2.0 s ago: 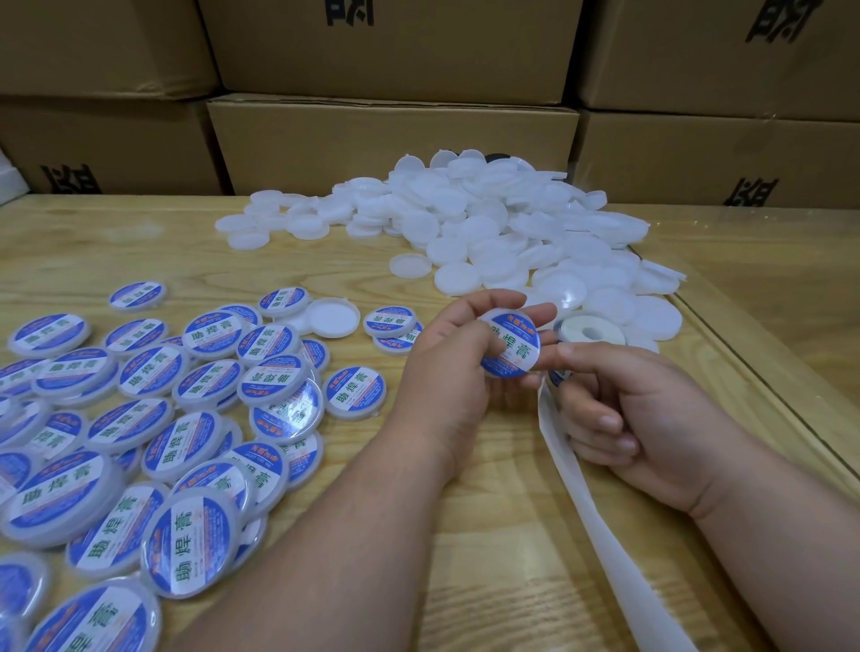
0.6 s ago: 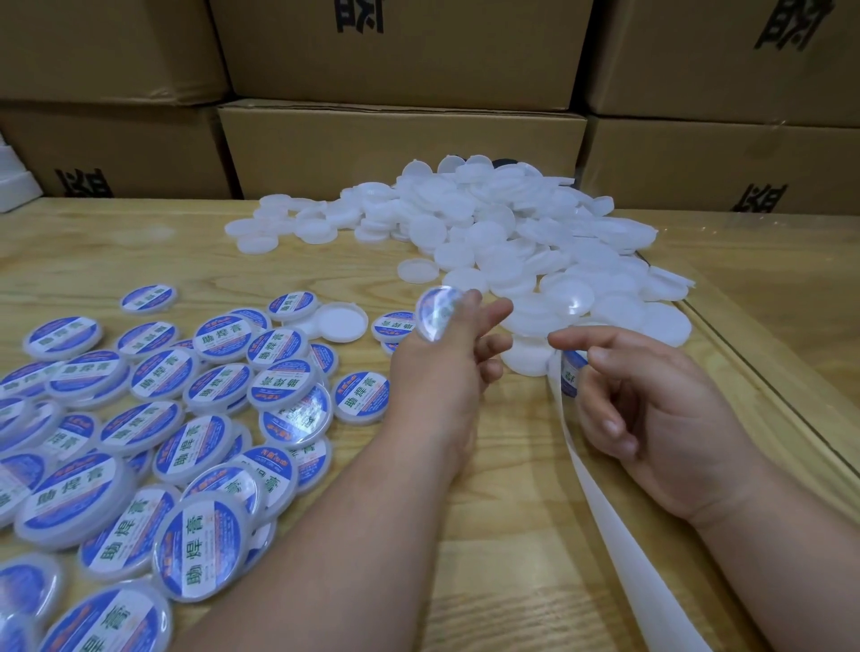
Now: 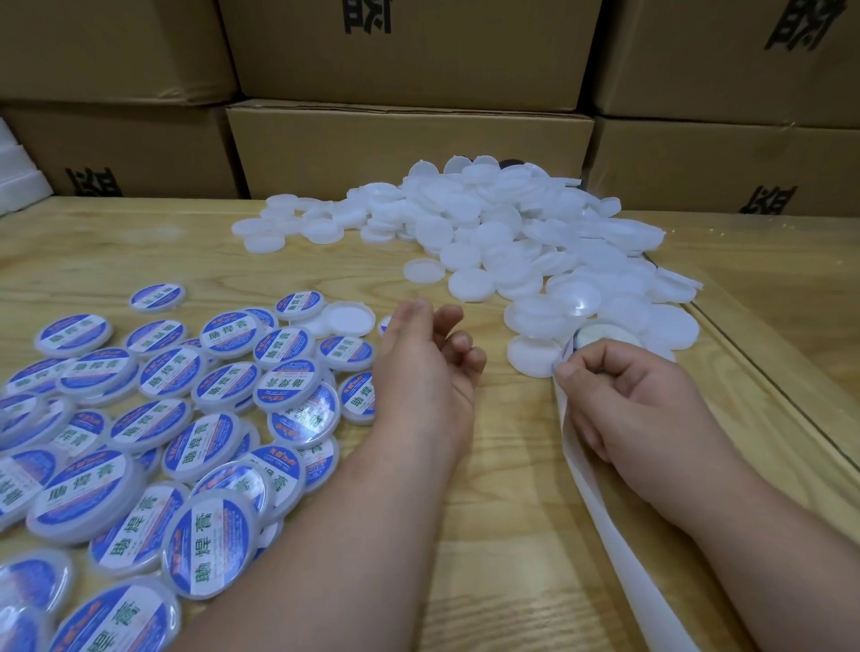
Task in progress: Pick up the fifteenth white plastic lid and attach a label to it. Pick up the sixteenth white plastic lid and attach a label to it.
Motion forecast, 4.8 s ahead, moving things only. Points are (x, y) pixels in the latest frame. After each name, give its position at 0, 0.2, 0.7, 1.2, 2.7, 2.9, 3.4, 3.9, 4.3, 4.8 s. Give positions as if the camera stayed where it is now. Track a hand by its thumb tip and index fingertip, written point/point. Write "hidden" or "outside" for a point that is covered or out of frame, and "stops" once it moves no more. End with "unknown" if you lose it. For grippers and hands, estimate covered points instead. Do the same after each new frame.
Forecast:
white plastic lid: (535, 355) (535, 355) (548, 383) hidden (551, 371) (538, 355) (534, 358) (533, 358) (532, 356) (518, 347)
round blue label: hidden hidden hidden hidden (574, 357) (574, 363) (571, 367) (571, 359) (570, 358) (546, 342)
left hand: (422, 299)/(426, 299) (480, 321)/(487, 284) (561, 387)/(546, 373) (546, 333)/(535, 358) (566, 384)/(589, 338) (561, 365)/(572, 319) (570, 375)/(573, 324) (571, 365)/(574, 334) (561, 371)/(573, 338) (541, 362)/(558, 329)
right hand: (558, 363)/(569, 394) (569, 355)/(571, 385) (577, 350)/(576, 372) (570, 351)/(587, 362) (582, 360)/(574, 395) (581, 380)/(576, 396) (572, 384)/(562, 397) (571, 385)/(561, 403) (571, 387)/(579, 409) (593, 389)/(610, 412)

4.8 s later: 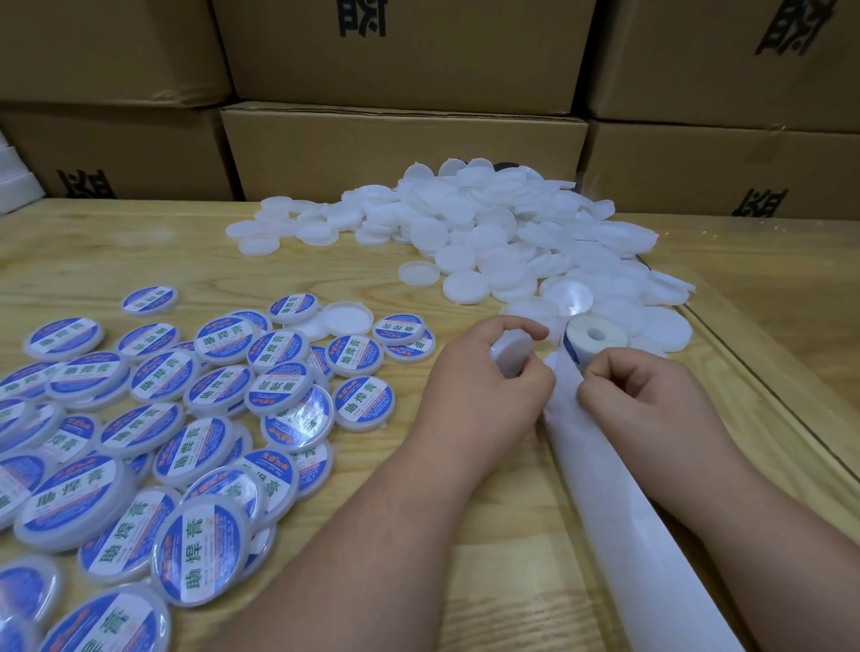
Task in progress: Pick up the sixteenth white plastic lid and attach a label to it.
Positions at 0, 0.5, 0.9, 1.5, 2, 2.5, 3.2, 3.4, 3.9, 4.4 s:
white plastic lid: (511, 350) (449, 323) (470, 329) (476, 331) (490, 339) (500, 340) (503, 342) (504, 344) (495, 334) (457, 319)
round blue label: (538, 345) (515, 330) (538, 342) (545, 323) (536, 332) (509, 347) (511, 346) (514, 346) (495, 332) (458, 317)
left hand: (534, 365)/(551, 332) (486, 340)/(491, 300) (505, 347)/(516, 306) (518, 323)/(529, 315) (470, 309)/(516, 305) (496, 332)/(523, 306) (498, 321)/(527, 309) (501, 293)/(536, 308) (528, 321)/(519, 300) (499, 292)/(495, 287)
right hand: (586, 392)/(603, 414) (555, 378)/(587, 419) (572, 354)/(571, 353) (579, 353)/(582, 349) (620, 339)/(556, 353) (615, 341)/(530, 362) (616, 340)/(527, 359) (615, 340)/(527, 359) (623, 337)/(522, 355) (668, 303)/(657, 324)

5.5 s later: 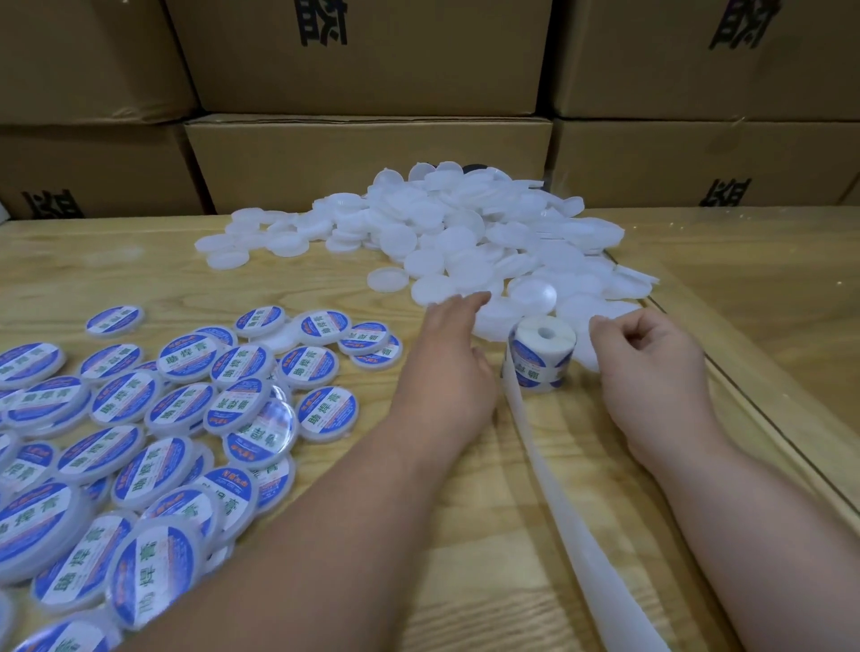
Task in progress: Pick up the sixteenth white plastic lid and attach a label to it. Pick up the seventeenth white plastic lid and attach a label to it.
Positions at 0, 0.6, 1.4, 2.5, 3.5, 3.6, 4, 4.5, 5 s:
white plastic lid: (497, 320) (513, 324) (453, 380) (443, 388) (417, 376) (404, 372) (422, 383) (427, 407) (428, 373)
round blue label: hidden hidden hidden (511, 409) (459, 394) (448, 390) (484, 391) (501, 358) (471, 389)
label roll with trailing backing strip: (542, 351) (542, 351) (555, 352) (548, 358) (541, 359) (540, 360) (531, 374) stops
left hand: (472, 350)/(484, 288) (501, 332)/(520, 328) (466, 363)/(453, 364) (538, 366)/(479, 347) (455, 359)/(477, 333) (443, 355)/(464, 326) (466, 364)/(492, 350) (422, 334)/(464, 317) (418, 322)/(464, 319)
right hand: (598, 316)/(609, 349) (600, 318)/(594, 344) (521, 382)/(533, 407) (556, 408)/(509, 388) (559, 406)/(522, 398) (562, 407)/(525, 399) (531, 372)/(525, 350) (535, 357)/(540, 361) (523, 380)/(518, 394)

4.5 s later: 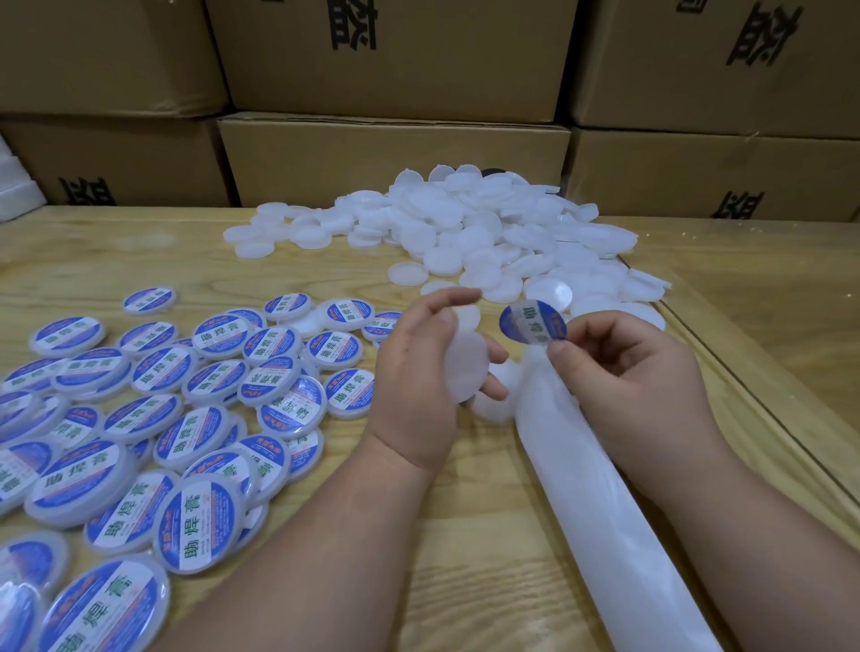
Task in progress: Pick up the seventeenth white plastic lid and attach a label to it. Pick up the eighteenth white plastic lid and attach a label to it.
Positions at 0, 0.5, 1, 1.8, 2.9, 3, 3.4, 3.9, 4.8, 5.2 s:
white plastic lid: (464, 364) (461, 340) (482, 349) (480, 350) (417, 311) (393, 308) (346, 347) stops
white plastic lid: (496, 402) (496, 402) (496, 402) (496, 402) (496, 402) (496, 402) (496, 402) (498, 373) (476, 350) (482, 352)
round blue label: (532, 323) (508, 345) (492, 353) (496, 355) (420, 310) (390, 306) (346, 346) stops
label roll with trailing backing strip: (556, 341) (556, 341) (556, 341) (556, 341) (556, 341) (556, 341) (538, 344) (546, 341) (563, 334) (563, 332)
left hand: (447, 315)/(486, 302) (440, 307)/(485, 304) (471, 349)/(505, 318) (498, 311)/(512, 319) (396, 274)/(471, 304) (406, 273)/(454, 294) (375, 303)/(382, 298) (505, 378)/(503, 328) (513, 341)/(510, 339) (532, 357)/(519, 334)
right hand: (551, 343)/(557, 345) (541, 360)/(535, 375) (538, 385)/(503, 378) (539, 381)/(503, 377) (561, 370)/(517, 346) (565, 370)/(525, 342) (572, 370)/(540, 346) (569, 369)/(544, 365) (530, 373)/(530, 384) (547, 380)/(509, 362)

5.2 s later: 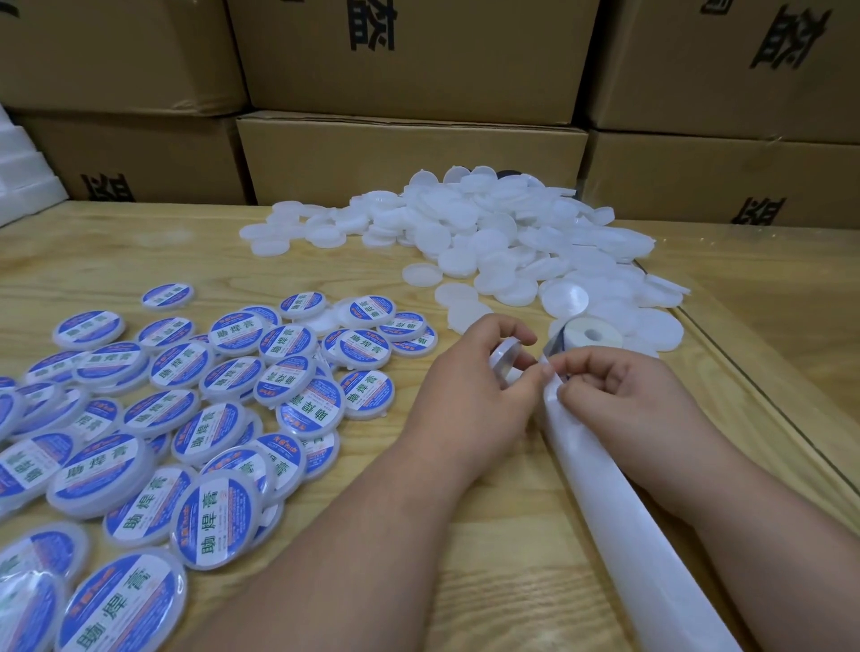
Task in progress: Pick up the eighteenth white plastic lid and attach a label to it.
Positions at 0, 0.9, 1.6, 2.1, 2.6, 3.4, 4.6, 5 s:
white plastic lid: (504, 356) (448, 333) (490, 357) (486, 335) (472, 326) (500, 345) (489, 336) (462, 326)
round blue label: (547, 367) (506, 331) (543, 341) (556, 314) (543, 326) (510, 349) (492, 338) (463, 326)
label roll with trailing backing strip: (590, 339) (582, 342) (574, 352) stops
left hand: (549, 362)/(538, 339) (476, 338)/(479, 309) (487, 324)/(513, 331) (507, 329)/(506, 318) (470, 340)/(487, 271) (492, 343)/(528, 314) (495, 372)/(513, 301) (507, 326)/(478, 285)
right hand: (565, 385)/(526, 367) (598, 382)/(575, 381) (564, 354)/(565, 349) (592, 344)/(571, 333) (600, 344)/(546, 343) (566, 361)/(516, 362) (565, 366)/(509, 352) (580, 355)/(529, 319)

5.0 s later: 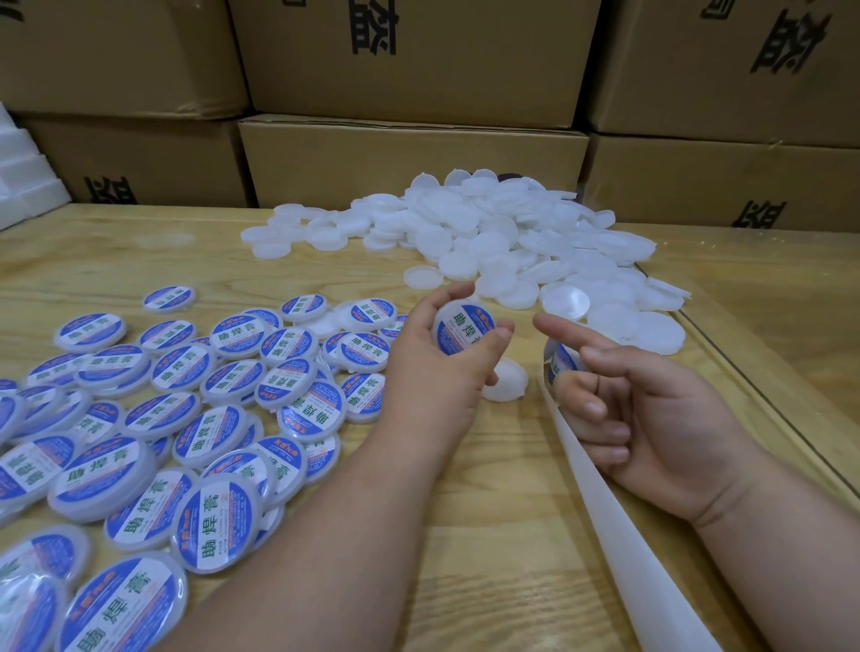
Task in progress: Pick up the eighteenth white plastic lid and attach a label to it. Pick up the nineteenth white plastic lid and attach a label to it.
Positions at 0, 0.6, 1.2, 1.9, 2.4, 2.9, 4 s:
white plastic lid: (464, 329) (420, 321) (412, 339) (402, 361) stops
white plastic lid: (505, 380) (505, 380) (505, 380) (516, 381) (516, 377) (489, 350) (456, 341)
round blue label: (465, 329) (420, 319) (412, 338) (402, 360) stops
label roll with trailing backing strip: (567, 360) (566, 361) (571, 355) (586, 355) (593, 342) (592, 342) (579, 335)
left hand: (508, 329)/(480, 288) (441, 337)/(400, 271) (424, 317)/(381, 265) (524, 395)/(529, 339) (538, 387)/(532, 341) (493, 356)/(527, 338) (479, 330)/(496, 318)
right hand: (581, 358)/(531, 322) (583, 353)/(544, 335) (597, 348)/(578, 333) (619, 361)/(603, 381) (540, 383)/(539, 373) (558, 405)/(526, 386) (594, 401)/(548, 363)

